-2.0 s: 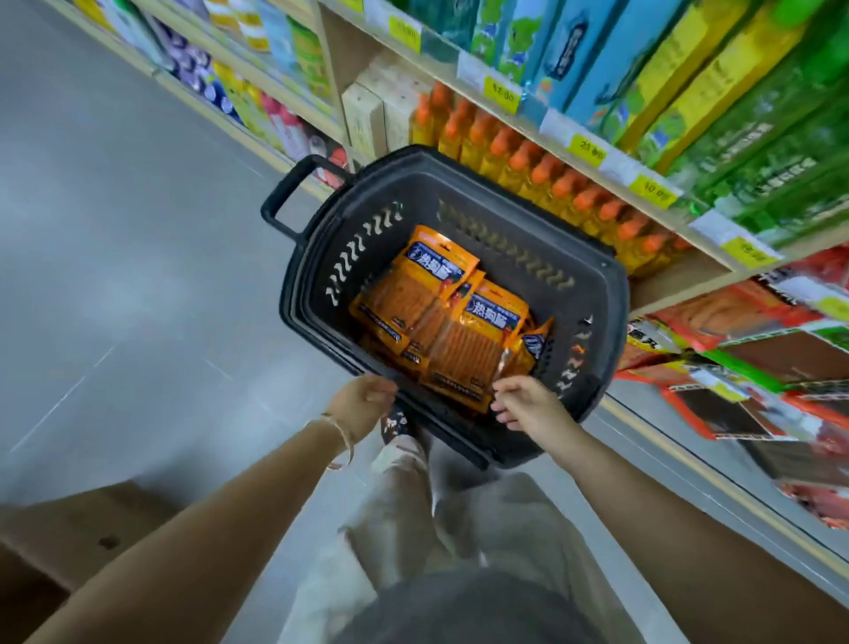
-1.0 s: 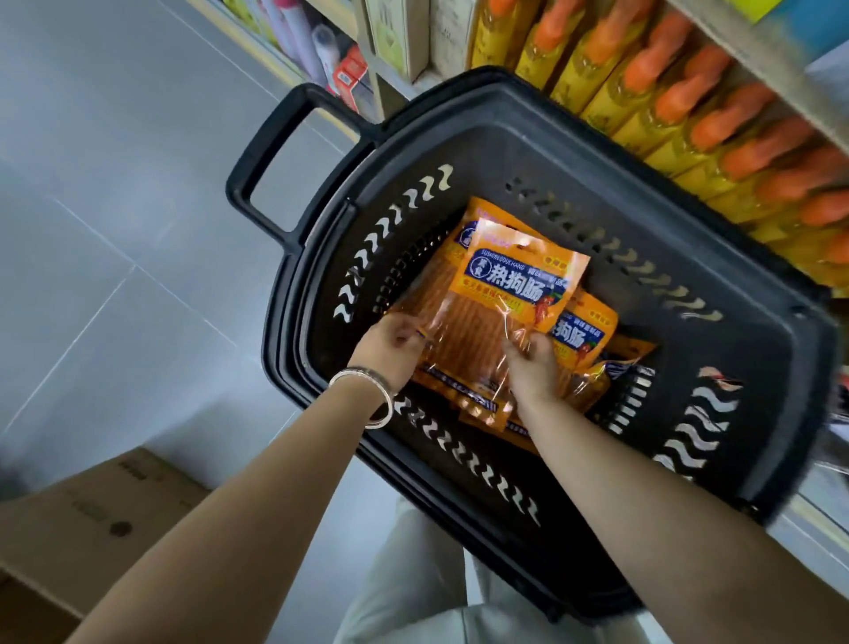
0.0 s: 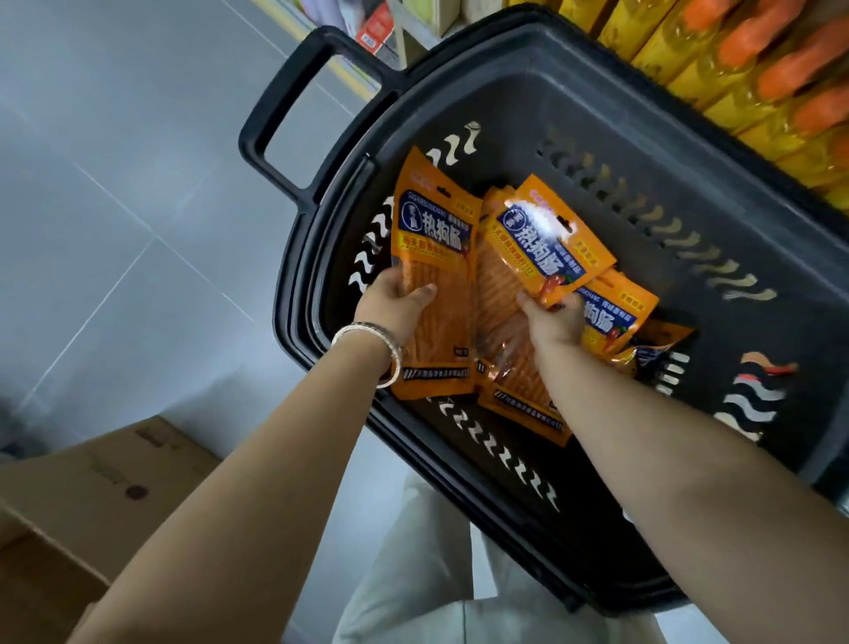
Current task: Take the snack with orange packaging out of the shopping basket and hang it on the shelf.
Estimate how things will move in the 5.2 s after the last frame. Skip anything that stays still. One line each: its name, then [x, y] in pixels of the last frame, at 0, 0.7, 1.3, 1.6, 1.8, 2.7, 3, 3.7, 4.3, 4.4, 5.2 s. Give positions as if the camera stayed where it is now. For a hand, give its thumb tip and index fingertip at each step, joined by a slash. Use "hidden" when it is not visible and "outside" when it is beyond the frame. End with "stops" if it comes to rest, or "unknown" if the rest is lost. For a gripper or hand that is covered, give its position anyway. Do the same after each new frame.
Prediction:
orange snack packet: [435, 279] [829, 446] hidden hidden hidden hidden hidden hidden hidden hidden hidden
orange snack packet: [531, 272] outside hidden hidden hidden hidden hidden hidden hidden hidden hidden
left hand: [431, 279]/[423, 277] [763, 414]/[768, 368] unknown
right hand: [519, 292]/[542, 295] outside unknown

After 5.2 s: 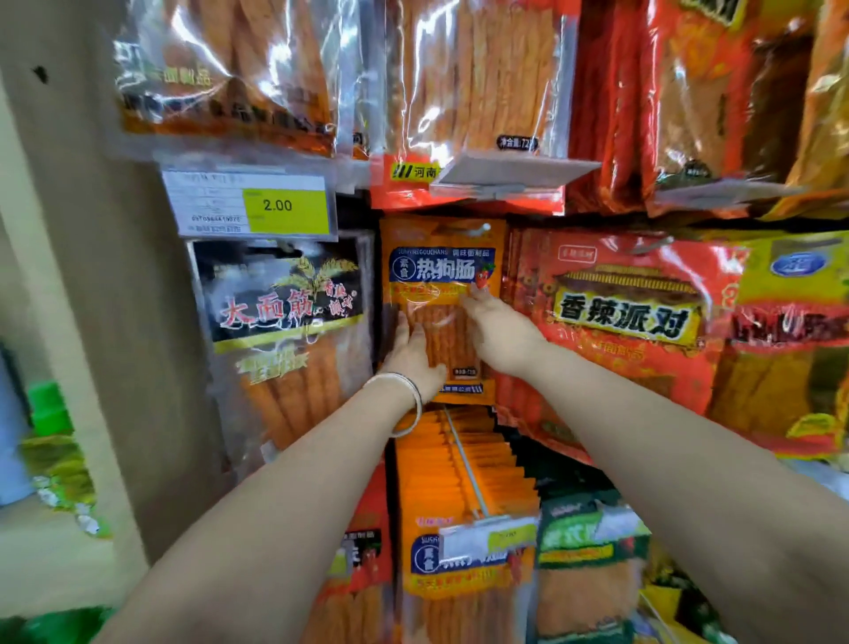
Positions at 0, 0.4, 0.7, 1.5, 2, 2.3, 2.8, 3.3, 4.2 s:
orange snack packet: [442, 308] [448, 335] stops
left hand: [440, 364]/[416, 317] [445, 587]/[459, 552] outside unknown
right hand: [477, 326]/[460, 292] [528, 546]/[518, 528] outside outside outside outside outside outside outside

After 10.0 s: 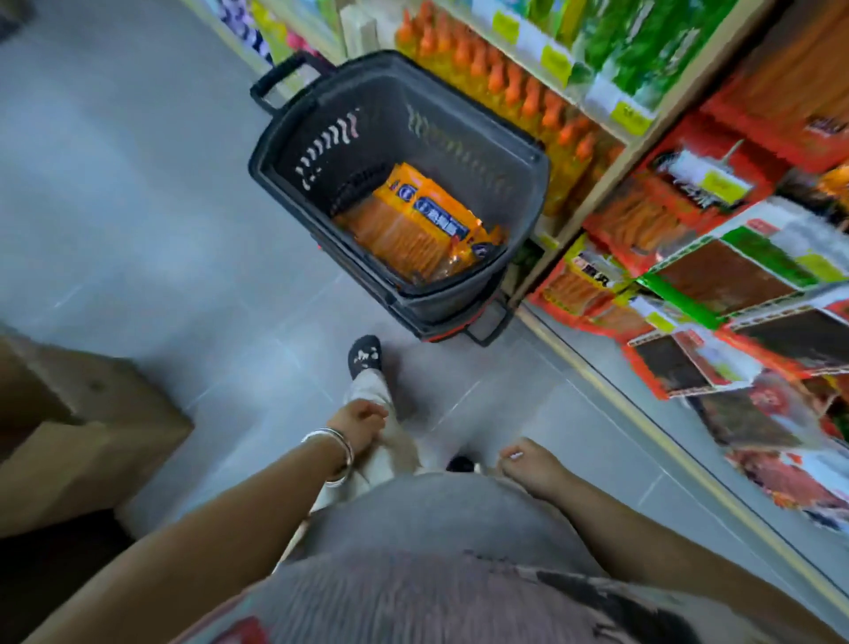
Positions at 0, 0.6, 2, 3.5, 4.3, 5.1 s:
orange snack packet: [422, 236] [422, 236] [382, 224] [364, 182] [542, 137] outside
orange snack packet: hidden hidden [434, 233] [435, 241] [712, 242] hidden
left hand: [379, 424]/[387, 418] [302, 219]/[315, 217] [373, 214]/[369, 222] [358, 187]/[358, 185] [552, 106]/[538, 126] unknown
right hand: [504, 465]/[510, 478] [403, 232]/[410, 232] [444, 236]/[447, 251] [425, 247]/[443, 250] [732, 257]/[703, 258] unknown

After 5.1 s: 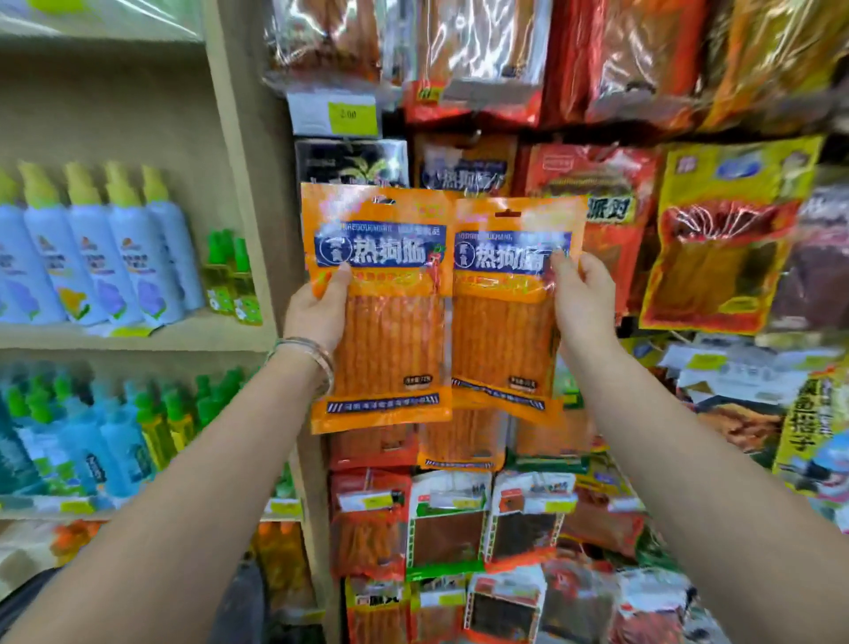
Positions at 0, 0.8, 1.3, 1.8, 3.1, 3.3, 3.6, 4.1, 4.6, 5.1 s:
orange snack packet: [378, 308] [403, 243] [458, 231] [482, 214] [450, 198] [450, 200] [443, 208] stops
orange snack packet: [511, 305] [489, 226] [467, 135] hidden hidden hidden hidden hidden hidden hidden
left hand: [344, 263]/[353, 300] [369, 212]/[377, 236] [431, 215]/[428, 228] [448, 165]/[429, 99] [456, 272]/[439, 223] [457, 261]/[437, 225] [444, 308]/[453, 292] outside outside outside
right hand: [555, 255]/[545, 266] [515, 180]/[510, 190] [506, 173]/[501, 186] [522, 136]/[520, 154] [488, 246]/[481, 207] [483, 242]/[481, 208] [485, 296]/[485, 275] outside outside outside

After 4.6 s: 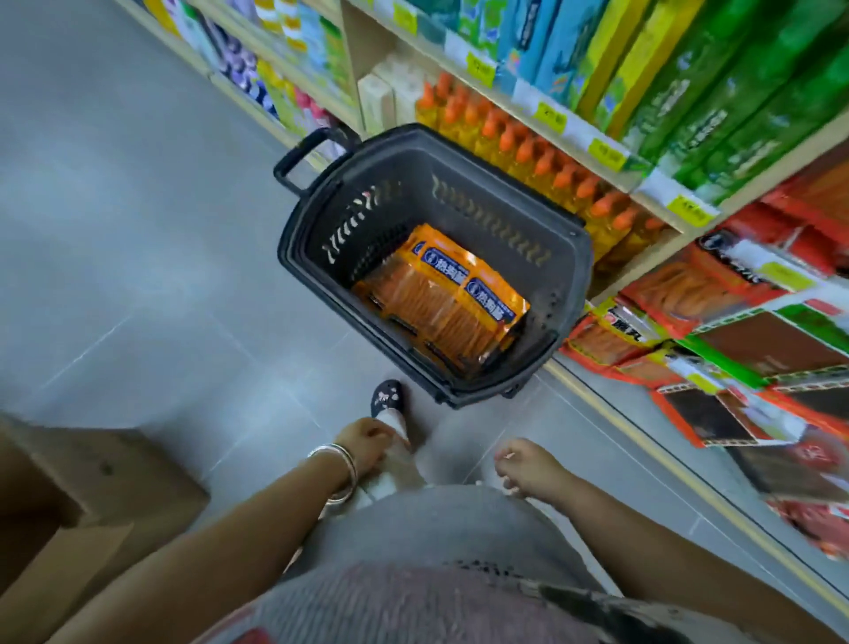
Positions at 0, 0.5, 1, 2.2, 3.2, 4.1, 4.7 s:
orange snack packet: [427, 289] [427, 289] [430, 285] [403, 285] [451, 233] outside hidden
orange snack packet: [475, 323] [475, 323] [479, 323] [484, 324] [575, 277] hidden hidden
left hand: [383, 442]/[400, 446] [371, 264]/[382, 265] [400, 288]/[399, 289] [397, 285]/[392, 286] [448, 234]/[449, 216] unknown
right hand: [496, 464]/[495, 471] [451, 308]/[455, 312] [460, 319]/[483, 346] [469, 323]/[492, 352] [577, 288]/[569, 296] unknown

